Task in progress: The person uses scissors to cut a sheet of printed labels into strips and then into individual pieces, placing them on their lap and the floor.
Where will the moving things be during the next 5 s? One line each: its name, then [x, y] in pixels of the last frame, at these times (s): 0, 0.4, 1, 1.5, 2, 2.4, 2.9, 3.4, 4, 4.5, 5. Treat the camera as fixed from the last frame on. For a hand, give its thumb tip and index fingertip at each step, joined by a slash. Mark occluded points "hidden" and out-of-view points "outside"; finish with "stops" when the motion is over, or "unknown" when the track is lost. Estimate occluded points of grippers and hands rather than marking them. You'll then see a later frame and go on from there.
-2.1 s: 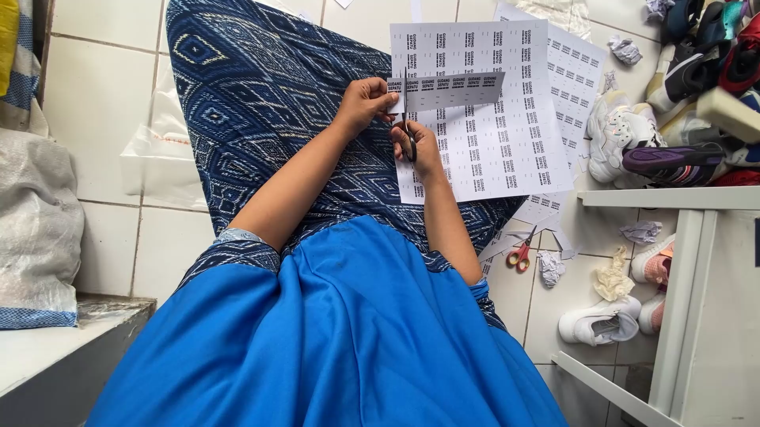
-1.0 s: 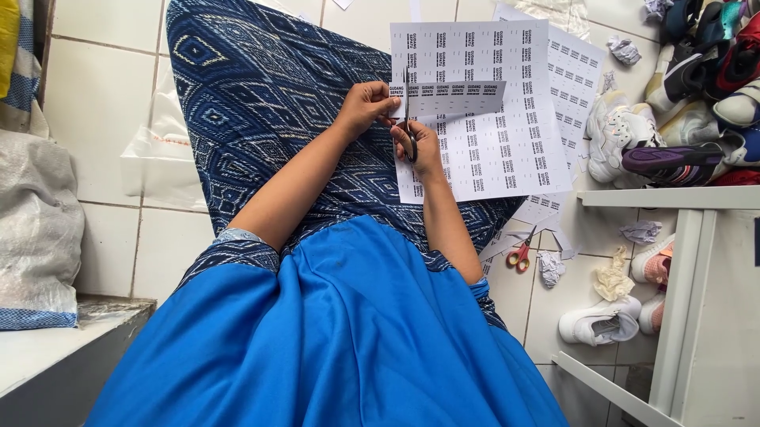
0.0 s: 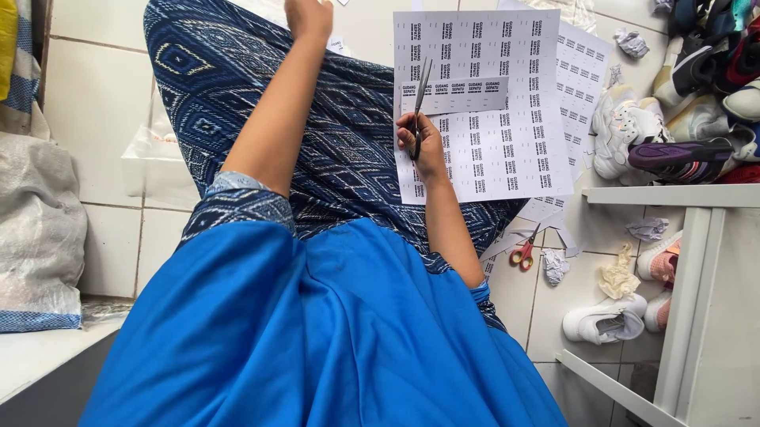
black-handled scissors: [417, 113] [429, 115] [428, 119] [418, 128] [415, 125] stops
strip of printed labels: [455, 96] [455, 99] [452, 81] [442, 53] [448, 83] [448, 83] [450, 81] [445, 82] [446, 88] [449, 97] [455, 96]
small cut paper label: [338, 39] [309, 32] stops
left hand: [335, 4]/outside [415, 116]/[406, 78] [405, 91]/[407, 76] [397, 65]/[394, 73] [405, 100]/[399, 98] [407, 101]/[400, 96] [408, 100]/[401, 97] [407, 93]/[392, 104] [410, 97]/[402, 103] [409, 102]/[409, 102] [410, 102]/[410, 103]
right hand: [397, 126]/[400, 120] [413, 126]/[407, 120] [411, 134]/[409, 127] [406, 144]/[402, 144] [402, 140]/[399, 141] [400, 141]/[397, 139] [402, 139]/[399, 140] [399, 140]/[400, 141] [399, 138]/[401, 142] [403, 132]/[404, 138] [401, 132]/[404, 139]

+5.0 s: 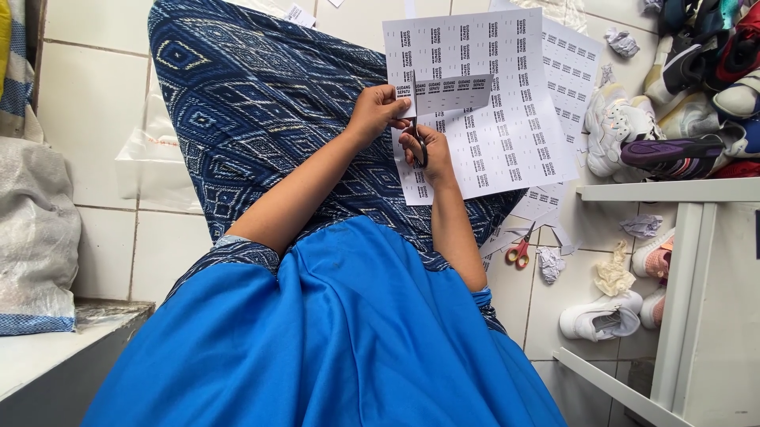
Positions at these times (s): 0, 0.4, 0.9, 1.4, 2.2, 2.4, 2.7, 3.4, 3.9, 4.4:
black-handled scissors: [416, 121] [419, 119] [422, 118] [434, 118] [431, 118] [433, 116] [439, 117] [479, 123] [475, 121] [446, 111]
strip of printed labels: [451, 95] [450, 98] [450, 98] [452, 97] [423, 74] [417, 71] [415, 71] [415, 96] [419, 92] [387, 94]
small cut paper label: [403, 98] [399, 87] [348, 49] [300, 15] stops
left hand: [406, 102]/[407, 102] [402, 85]/[404, 87] [328, 4]/outside [420, 119]/[411, 88] [394, 82]/[394, 80] [388, 81]/[386, 76] [385, 88]/[382, 75] [381, 89]/[381, 80] [394, 92]/[389, 75] [413, 104]/[406, 100]
right hand: [398, 131]/[401, 138] [400, 134]/[404, 133] [401, 135]/[404, 129] [420, 134]/[414, 126] [411, 134]/[411, 126] [411, 132]/[412, 122] [414, 128]/[416, 119] [453, 114]/[464, 105] [448, 116]/[459, 111] [415, 121]/[428, 113]

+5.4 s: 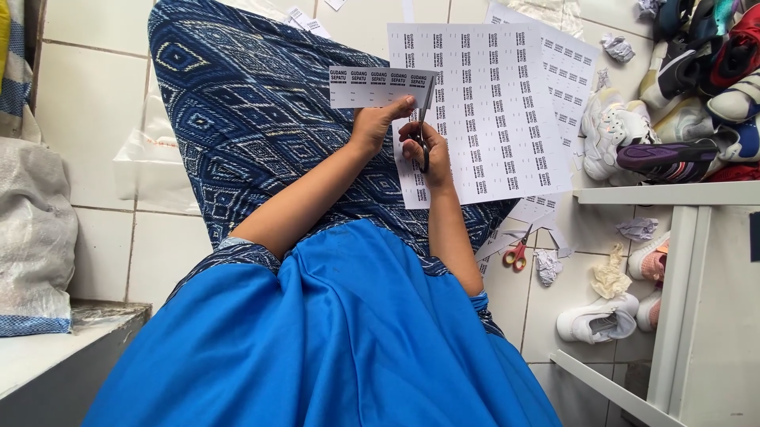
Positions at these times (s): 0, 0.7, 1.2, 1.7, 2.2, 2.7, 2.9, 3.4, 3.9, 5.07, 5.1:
black-handled scissors: [422, 121] [421, 120] [422, 120] [423, 120] [424, 120] [425, 119] [426, 119] [430, 119] [450, 114] [472, 116] [472, 116]
strip of printed labels: [381, 89] [383, 89] [383, 89] [384, 90] [384, 87] [384, 89] [386, 88] [389, 92] [387, 93] [412, 101] [412, 101]
left hand: [418, 99]/[411, 100] [416, 99]/[410, 102] [415, 97]/[413, 103] [415, 99]/[411, 103] [415, 100]/[412, 100] [417, 105]/[413, 107] [417, 107]/[412, 109] [420, 114]/[414, 115] [419, 115]/[412, 113] [382, 96]/[387, 92] [380, 96]/[386, 93]
right hand: [404, 139]/[401, 130] [410, 137]/[401, 129] [410, 137]/[401, 128] [411, 135]/[402, 129] [410, 133]/[406, 133] [413, 131]/[407, 130] [411, 130]/[408, 134] [416, 125]/[411, 131] [425, 129]/[431, 111] [443, 125]/[456, 110] [443, 125]/[456, 110]

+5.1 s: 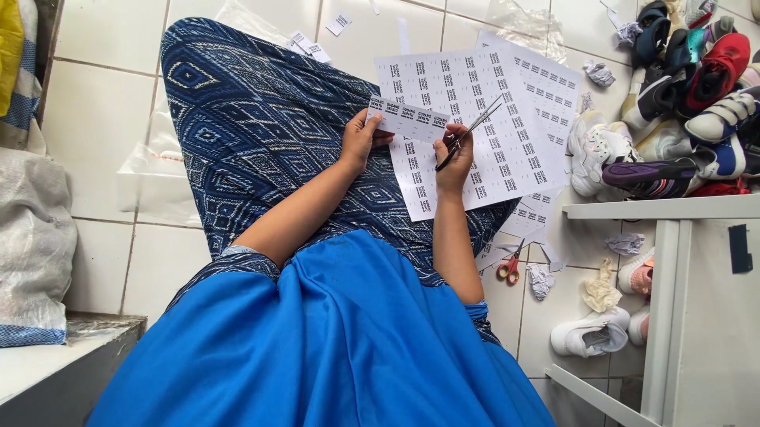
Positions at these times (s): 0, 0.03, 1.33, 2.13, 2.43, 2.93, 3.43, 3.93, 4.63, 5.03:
black-handled scissors: [464, 134] [465, 134] [467, 135] [479, 136] [475, 133] [476, 136] [477, 137] [473, 136] [450, 142] [446, 144]
strip of printed labels: [407, 120] [407, 119] [411, 128] [420, 125] [418, 124] [418, 125] [416, 129] [415, 127] [415, 107] [417, 98]
left hand: [379, 115]/[384, 112] [377, 115]/[383, 112] [380, 121]/[380, 113] [390, 115]/[389, 109] [387, 113]/[387, 106] [389, 118]/[389, 110] [386, 120]/[386, 111] [385, 119]/[385, 111] [375, 100]/[379, 102] [376, 94]/[381, 100]
right hand: [437, 142]/[449, 129] [437, 143]/[449, 129] [439, 140]/[456, 125] [446, 138]/[465, 123] [446, 137]/[463, 121] [447, 138]/[464, 127] [445, 140]/[464, 128] [445, 139]/[461, 128] [421, 147]/[439, 133] [417, 148]/[433, 134]

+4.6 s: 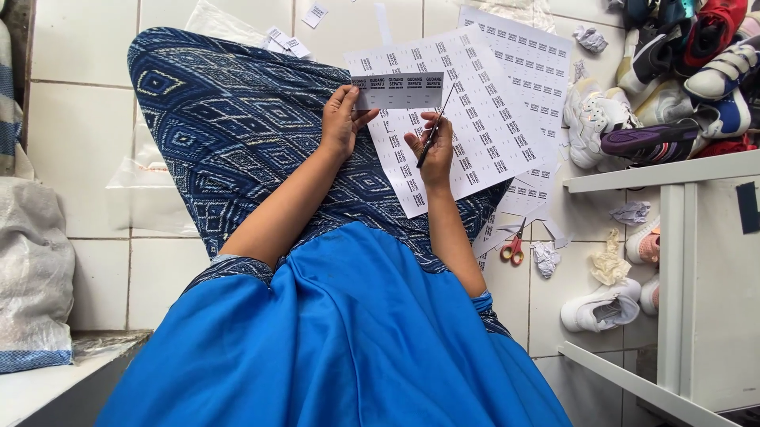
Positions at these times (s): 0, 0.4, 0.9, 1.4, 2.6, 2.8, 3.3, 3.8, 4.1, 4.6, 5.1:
black-handled scissors: [437, 123] [433, 126] [391, 138] [392, 128] stops
strip of printed labels: [398, 91] [398, 81] [396, 64] [378, 46] [412, 94] stops
left hand: [356, 88]/[360, 89] [356, 81]/[362, 87] [355, 72]/[353, 74] [345, 76]/[342, 77] [379, 104]/[373, 95] [379, 104]/[372, 96] [379, 104]/[372, 97] [380, 104]/[373, 97] [380, 103]/[374, 99] [379, 100]/[373, 111] [380, 102]/[373, 113]
right hand: [407, 131]/[425, 116] [404, 133]/[419, 117] [372, 158]/[377, 141] [380, 146]/[379, 139] [377, 148]/[375, 141] [377, 147]/[374, 141] [376, 145]/[373, 138] [376, 145]/[375, 142] stops

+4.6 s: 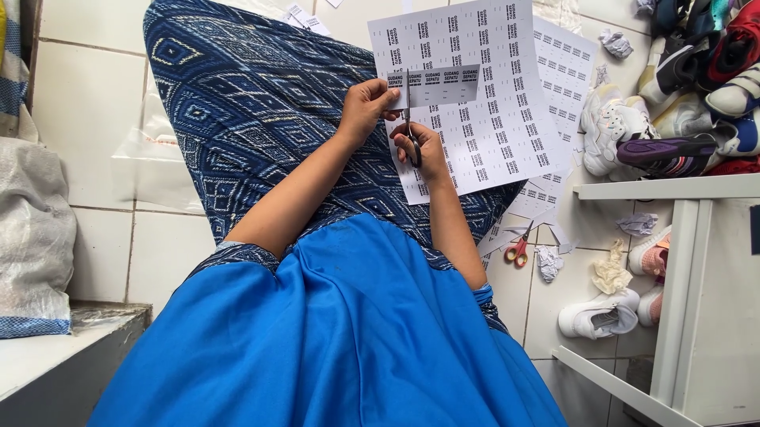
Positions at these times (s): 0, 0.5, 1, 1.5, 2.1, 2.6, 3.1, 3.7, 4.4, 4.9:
black-handled scissors: [407, 121] [408, 121] [411, 119] [414, 120] [420, 119] [424, 120] [420, 121] [406, 127] stops
strip of printed labels: [435, 87] [436, 88] [438, 92] [434, 96] [434, 96] [432, 100] [424, 92] [402, 57] [418, 74] [425, 88]
small cut paper label: hidden hidden [401, 95] [403, 95] [312, 18] stops
left hand: [399, 90]/[392, 101] [400, 92]/[392, 103] [402, 95]/[398, 103] [401, 93]/[399, 100] [330, 19]/[291, 2] [411, 121]/[403, 91] [397, 106]/[398, 83] [369, 66]/[369, 75] [387, 76]/[386, 83] [399, 88]/[398, 89]
right hand: [393, 136]/[392, 136] [392, 135]/[393, 137] [396, 130]/[397, 136] [396, 130]/[399, 135] [406, 136]/[400, 127] [409, 137]/[403, 128] [401, 138]/[400, 126] [389, 146]/[390, 139] [388, 146]/[388, 138] [391, 138]/[388, 135]

